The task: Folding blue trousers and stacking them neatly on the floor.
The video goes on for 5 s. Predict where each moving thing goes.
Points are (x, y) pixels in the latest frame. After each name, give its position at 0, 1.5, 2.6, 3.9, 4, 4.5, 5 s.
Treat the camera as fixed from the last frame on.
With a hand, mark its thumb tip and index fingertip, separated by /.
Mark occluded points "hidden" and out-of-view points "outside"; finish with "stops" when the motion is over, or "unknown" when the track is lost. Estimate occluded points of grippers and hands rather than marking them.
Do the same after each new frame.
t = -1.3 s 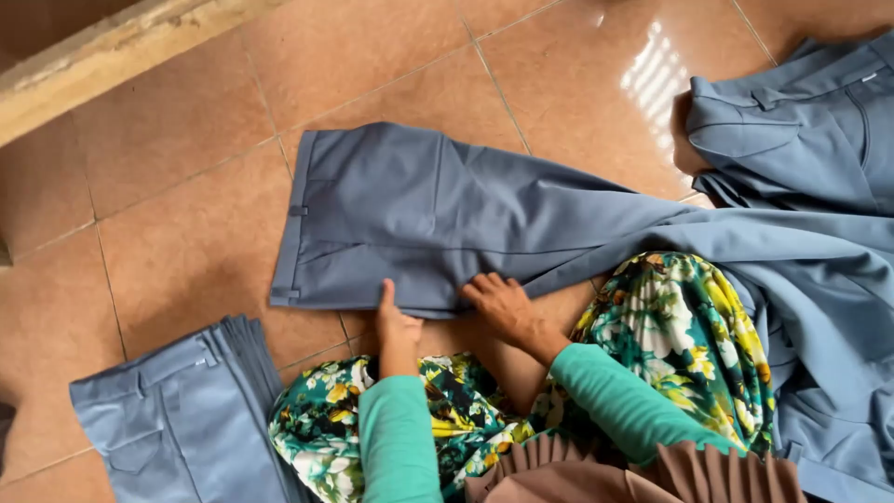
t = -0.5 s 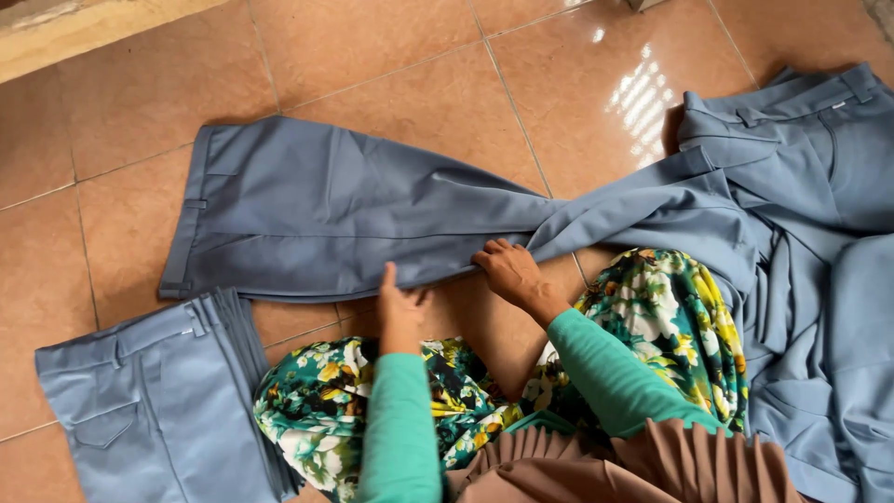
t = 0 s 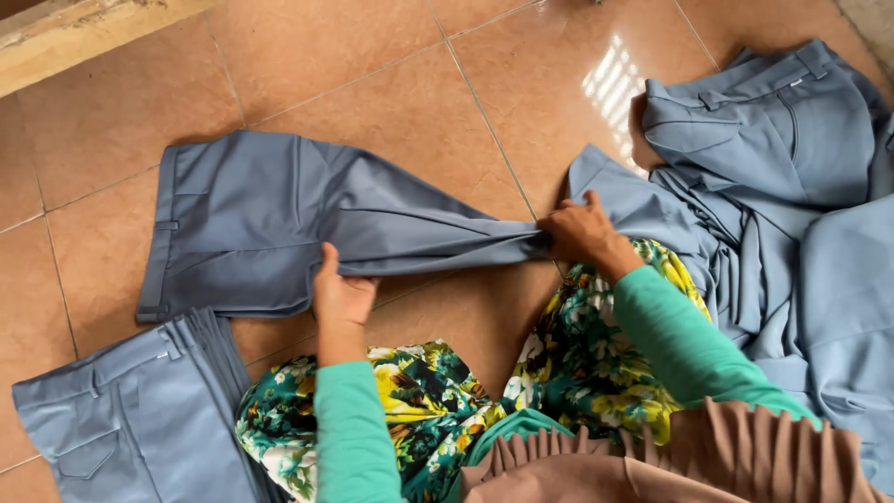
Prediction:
blue trousers: (342, 224) (375, 250) (388, 243) (416, 222) (451, 214) (510, 186) (522, 187)
left hand: (320, 239)/(346, 239) (402, 318)/(397, 296) (402, 325)/(400, 312) (435, 277)/(423, 258) (472, 268)/(459, 243) (542, 261)/(540, 249) (548, 270)/(539, 272)
right hand: (552, 249)/(544, 233) (571, 221)/(574, 177) (578, 191)/(581, 168) (609, 169)/(630, 133) (657, 147)/(681, 66) (877, 63)/(852, 52) (858, 44)/(859, 34)

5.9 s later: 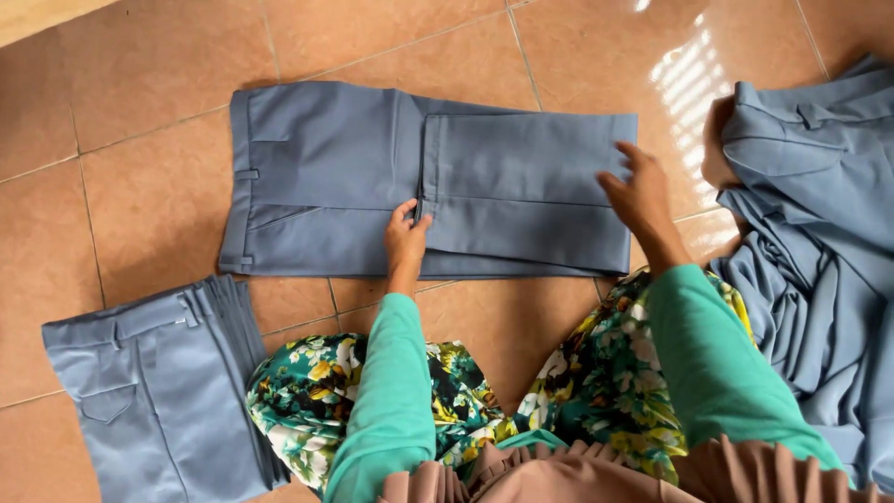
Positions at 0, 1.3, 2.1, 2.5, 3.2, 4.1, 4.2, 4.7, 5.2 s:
blue trousers: (433, 184) (506, 219) (471, 250) (404, 231) (487, 211) (73, 450) (21, 489) outside (142, 460)
left hand: (430, 217)/(415, 202) (447, 256)/(431, 255) (425, 297)/(426, 297) (417, 219)/(384, 202) (460, 283)/(451, 282) outside outside outside outside
right hand: (600, 177)/(618, 144) (527, 251)/(533, 218) (527, 340)/(521, 262) (519, 302)/(505, 278) (531, 289)/(525, 281) (221, 242)/(216, 228) (163, 292)/(159, 277) (181, 411)/(195, 378) (202, 373)/(176, 330)

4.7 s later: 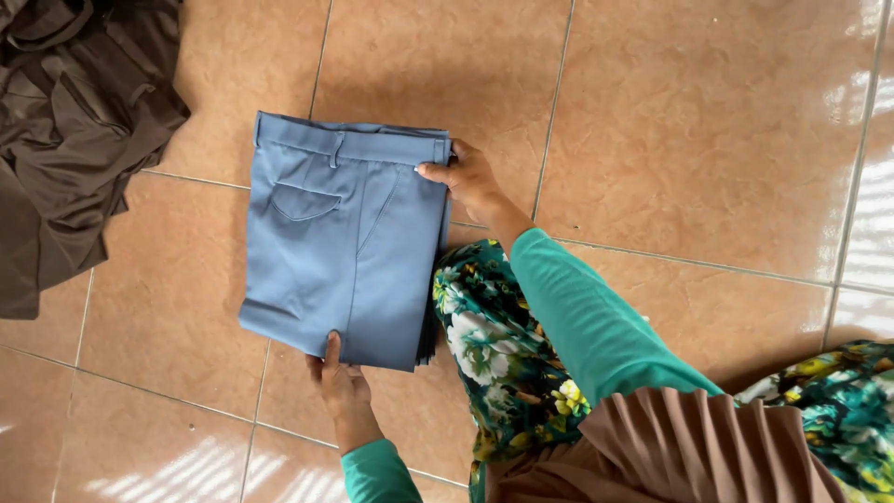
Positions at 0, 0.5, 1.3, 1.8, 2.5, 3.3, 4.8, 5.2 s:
blue trousers: (346, 240) (493, 87) stops
left hand: (336, 331)/(310, 332) (362, 233)/(310, 224) (634, 82)/(607, 41) (804, 120)/(797, 65) outside outside outside outside
right hand: (414, 169)/(428, 148) (443, 146)/(457, 89) (678, 88)/(734, 31) (882, 142)/outside outside outside outside outside

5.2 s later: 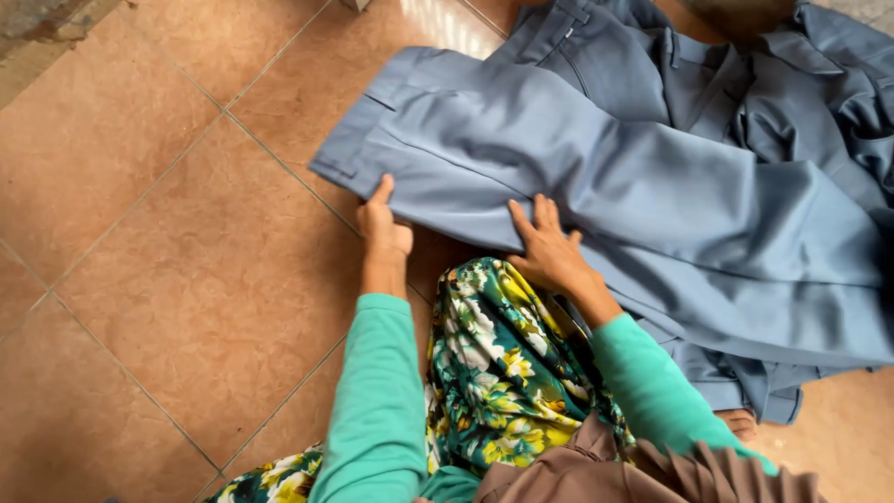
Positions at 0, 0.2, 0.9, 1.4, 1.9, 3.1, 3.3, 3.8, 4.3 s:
blue trousers: (615, 196) (561, 179) (383, 235) (351, 257) (297, 307) (273, 326) (286, 326) stops
left hand: (390, 170)/(381, 176) (328, 220)/(322, 226) (122, 419)/(146, 421) (271, 341)/(304, 337) (123, 451)/(153, 428) (271, 388)/(263, 373) (312, 383)/(307, 367) (274, 408)/(276, 396) (297, 403)/(283, 384)
right hand: (513, 261)/(514, 205) (466, 252)/(446, 200) (335, 371)/(266, 350) (294, 370)/(281, 357) (371, 332)/(341, 325) (419, 235)/(437, 144) (467, 222)/(490, 171) (479, 235)/(479, 198) (450, 222)/(480, 198)

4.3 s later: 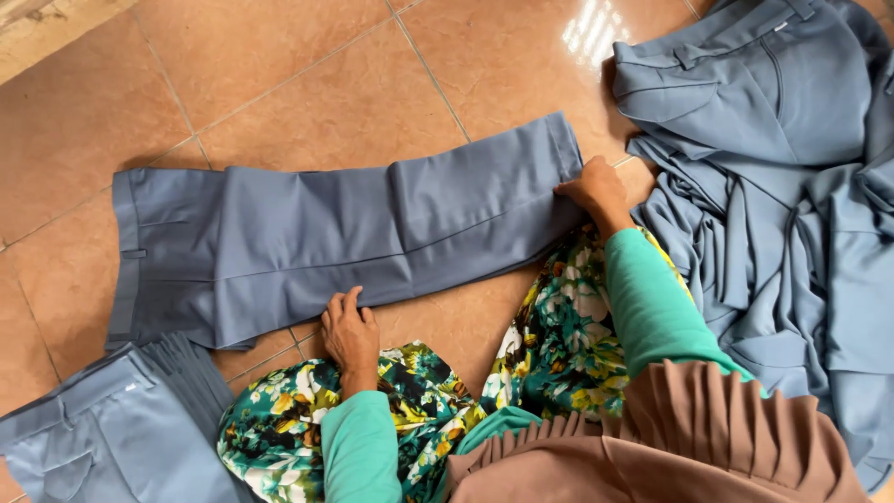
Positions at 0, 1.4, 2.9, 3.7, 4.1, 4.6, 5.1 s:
blue trousers: (356, 240) (434, 194) (439, 202) (403, 229) (402, 231) (326, 282) (390, 215)
left hand: (365, 311)/(360, 290) (534, 227)/(524, 195) (503, 250)/(489, 224) (339, 292)/(318, 289) (376, 303)/(350, 311) (276, 299)/(281, 275) (413, 292)/(431, 316)
right hand: (554, 188)/(590, 173) (726, 17)/outside (522, 136)/(515, 71) (467, 272)/(477, 229) (469, 309)/(462, 239) (447, 306)/(417, 284) (454, 278)/(461, 252)

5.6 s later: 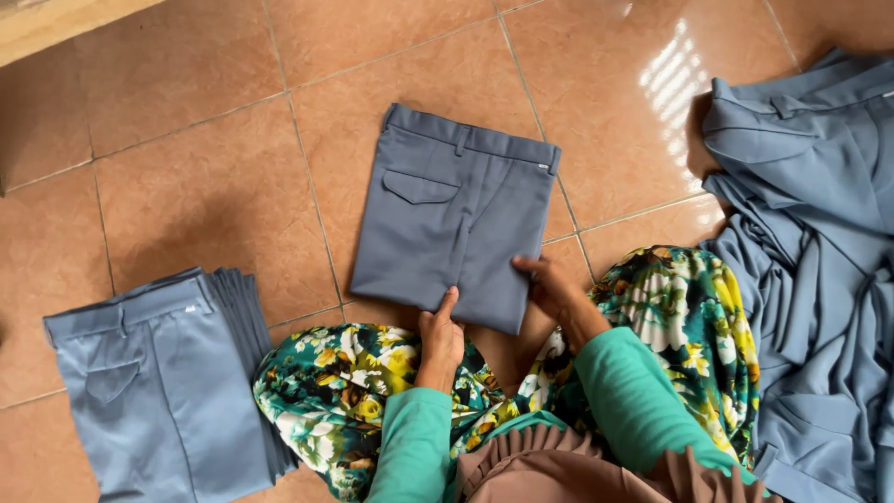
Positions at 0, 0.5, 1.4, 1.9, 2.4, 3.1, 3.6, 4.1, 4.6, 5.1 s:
blue trousers: (454, 217) (441, 233) (160, 428) (151, 413) (151, 413) (151, 413) (151, 413) hidden hidden hidden
left hand: (454, 286)/(441, 289) (380, 282)/(372, 271) outside (171, 425)/(115, 440) (208, 321)/(158, 321) (383, 233)/(352, 212) (555, 185)/(531, 152) (808, 290)/(816, 249) (870, 284)/(832, 255) (816, 279)/(852, 247)
right hand: (513, 262)/(522, 246) (517, 149)/(533, 147) (195, 336)/(200, 290) (178, 351)/(142, 318) (236, 283)/(213, 244) (409, 216)/(418, 175) (574, 177)/(600, 143) outside (848, 321)/(864, 301) (869, 370)/outside

